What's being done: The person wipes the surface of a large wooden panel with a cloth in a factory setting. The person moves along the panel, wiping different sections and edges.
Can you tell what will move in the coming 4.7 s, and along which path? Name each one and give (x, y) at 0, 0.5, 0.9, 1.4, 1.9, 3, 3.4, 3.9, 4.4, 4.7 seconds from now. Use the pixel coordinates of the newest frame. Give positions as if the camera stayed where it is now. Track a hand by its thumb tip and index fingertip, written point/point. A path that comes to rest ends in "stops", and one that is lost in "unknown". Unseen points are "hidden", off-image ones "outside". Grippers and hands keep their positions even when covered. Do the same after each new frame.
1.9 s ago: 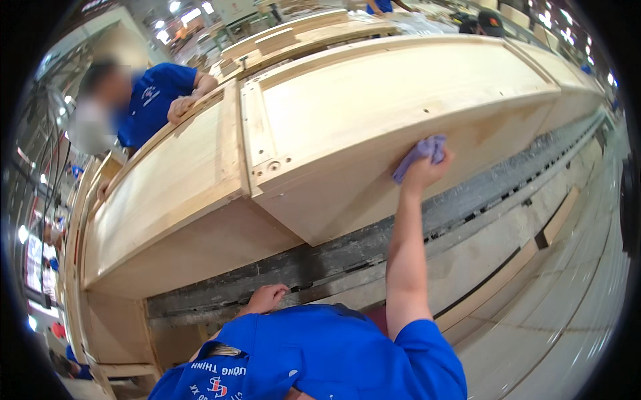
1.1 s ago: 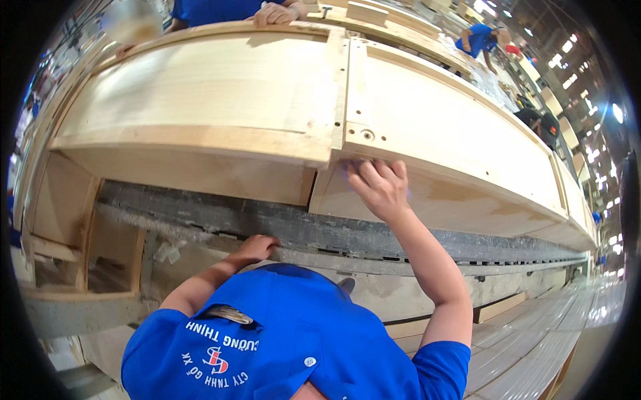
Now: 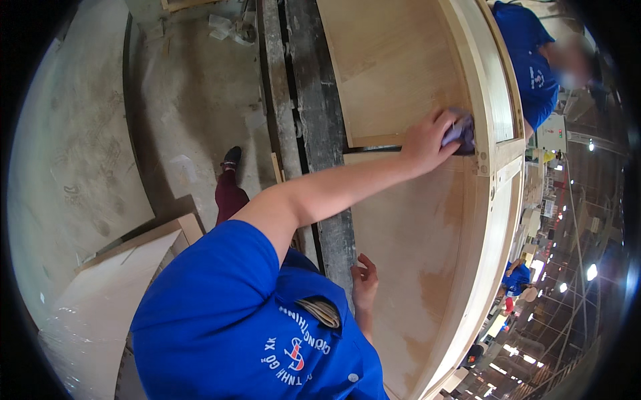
purple wiping cloth: (460, 131) (446, 58) (455, 106) (383, 127) (339, 98) (352, 163) (355, 185) (352, 178) (334, 255) (333, 271)
left hand: (458, 135)/(451, 111) (456, 78)/(438, 61) (456, 110)/(445, 90) (391, 131)/(385, 120) (341, 98)/(333, 92) (346, 156)/(342, 152) (357, 167)/(351, 164) (362, 175)/(362, 173) (340, 248)/(342, 248) (301, 237)/(309, 231)
right hand: (358, 266)/(365, 255) (358, 269)/(364, 260) (359, 275)/(365, 267) (333, 300)/(339, 293) (337, 289)/(342, 283) (321, 290)/(323, 286) (325, 276)/(325, 273) (316, 267)/(319, 260) (328, 259)/(345, 257) (342, 280)/(341, 281)

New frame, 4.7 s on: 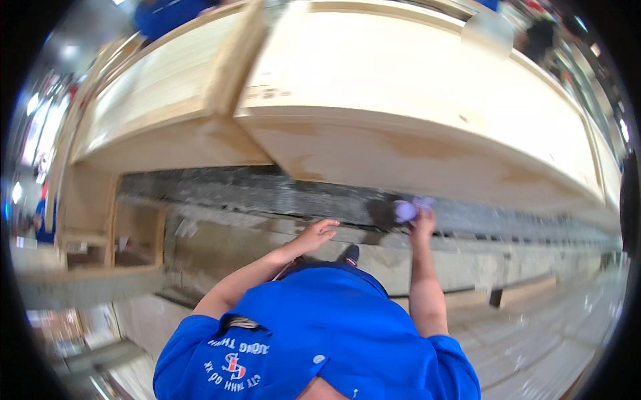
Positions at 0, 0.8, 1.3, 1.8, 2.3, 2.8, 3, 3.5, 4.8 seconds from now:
purple wiping cloth: (409, 210) (274, 158) (290, 183) (227, 173) (242, 173) (170, 156) (145, 139) (91, 152) (139, 143)
left hand: (337, 234)/(340, 223) (188, 298)/(190, 299) (172, 254)/(174, 251) (153, 242)/(156, 241) (136, 215)/(139, 213) (139, 221)/(142, 217) (130, 223)/(131, 220) (131, 237)/(133, 234) (161, 267)/(163, 266)
right hand: (420, 206)/(426, 204) (277, 144)/(281, 144) (291, 165)/(294, 164) (234, 172)/(239, 173) (246, 164)/(249, 164) (171, 148)/(176, 144) (142, 137)/(148, 132) (93, 152)/(89, 150) (141, 157)/(141, 155)

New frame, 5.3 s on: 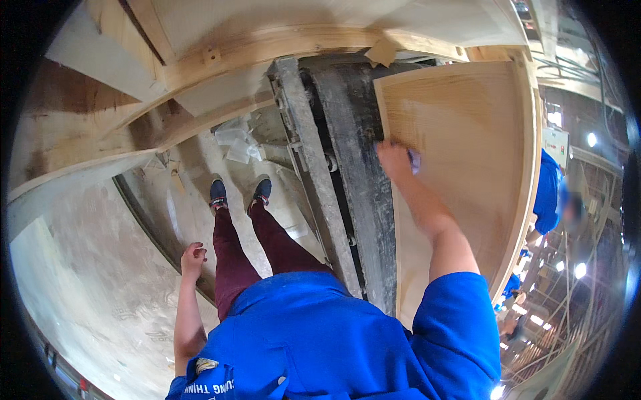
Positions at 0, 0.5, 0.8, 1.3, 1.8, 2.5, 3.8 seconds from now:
purple wiping cloth: (413, 160) (404, 186) (390, 235) (430, 144) (395, 86) (372, 104) (367, 344)
left hand: (204, 248)/(203, 242) (188, 236)/(188, 229) (267, 223)/(264, 213) (436, 134)/(432, 122) (395, 77)/(395, 69) (387, 93)/(391, 98) (373, 340)/(369, 340)
right hand: (384, 151)/(384, 148) (382, 182)/(382, 178) (386, 231)/(387, 225) (386, 262)/(394, 253) (363, 264)/(370, 255) (328, 277)/(334, 269) (370, 349)/(370, 350)

